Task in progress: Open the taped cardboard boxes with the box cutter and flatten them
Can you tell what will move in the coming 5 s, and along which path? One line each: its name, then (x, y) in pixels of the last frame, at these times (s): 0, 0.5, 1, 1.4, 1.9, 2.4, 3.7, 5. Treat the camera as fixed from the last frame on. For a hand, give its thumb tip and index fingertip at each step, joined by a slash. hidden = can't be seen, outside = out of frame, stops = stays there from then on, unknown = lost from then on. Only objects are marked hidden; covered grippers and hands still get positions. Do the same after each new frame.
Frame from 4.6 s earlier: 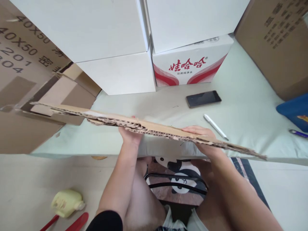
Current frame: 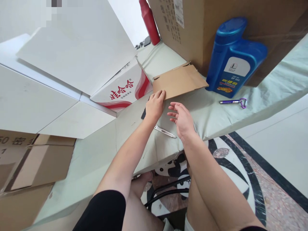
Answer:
flattened brown cardboard box: (179, 81) (173, 72) (171, 68) stops
small taped cardboard box: (43, 164) (43, 164) (43, 164) (43, 164) (43, 164) (43, 164) (49, 168) hidden
left hand: (161, 101)/(167, 92) (162, 87)/(163, 85) (165, 95)/(166, 90) (138, 123)/(138, 126) (119, 145)/(118, 153) (77, 171)/(88, 175) (62, 191)/(71, 193) (74, 163)/(82, 154)
right hand: (175, 105)/(171, 104) (175, 106)/(171, 106) (174, 108)/(171, 108) (166, 112)/(165, 113) (147, 139)/(150, 141) (143, 154)/(142, 146) (48, 189)/(40, 192) unknown

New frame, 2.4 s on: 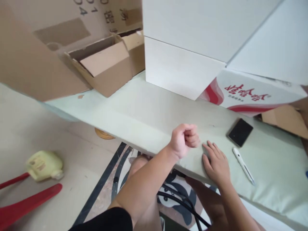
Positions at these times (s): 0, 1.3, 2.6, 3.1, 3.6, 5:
small taped cardboard box: (103, 67) (106, 69) hidden (201, 137) (214, 140) (218, 139)
left hand: (195, 125)/(183, 134) (123, 110)/(126, 120) (172, 105)/(176, 103) (180, 110)/(183, 104) (187, 113)/(190, 106) (190, 115)/(193, 111)
right hand: (204, 154)/(202, 145) (101, 90)/(90, 83) unknown

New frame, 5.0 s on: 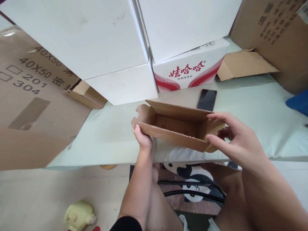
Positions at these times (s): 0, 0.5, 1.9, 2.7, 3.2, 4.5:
right hand: (205, 133)/(204, 120) (207, 134)/(206, 123) (202, 139)/(203, 117) (201, 138)/(202, 116) (199, 142)/(201, 116) (202, 134)/(202, 119)

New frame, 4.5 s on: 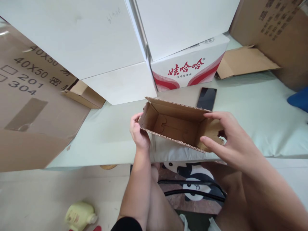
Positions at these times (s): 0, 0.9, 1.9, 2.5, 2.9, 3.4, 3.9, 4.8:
left hand: (135, 123)/(141, 115) (132, 122)/(146, 118) (134, 124)/(150, 120) (136, 123)/(151, 118) (136, 122)/(151, 117) (136, 121)/(151, 117) (136, 120)/(151, 117) (145, 118)/(150, 117)
right hand: (201, 134)/(201, 118) (211, 133)/(208, 117) (204, 131)/(207, 128) (196, 132)/(196, 135) (197, 130)/(191, 134) (202, 140)/(192, 133) (202, 132)/(194, 134) (196, 129)/(193, 127)

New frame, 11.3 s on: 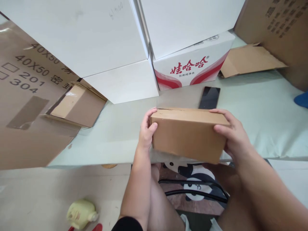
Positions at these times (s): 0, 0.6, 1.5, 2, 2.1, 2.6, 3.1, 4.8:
left hand: (157, 124)/(156, 112) (153, 116)/(159, 116) unknown
right hand: (212, 124)/(208, 114) (221, 120)/(210, 105) (219, 125)/(214, 106) (213, 123)/(208, 118) (213, 123)/(208, 118) (217, 123)/(216, 116) (221, 115)/(220, 112) unknown

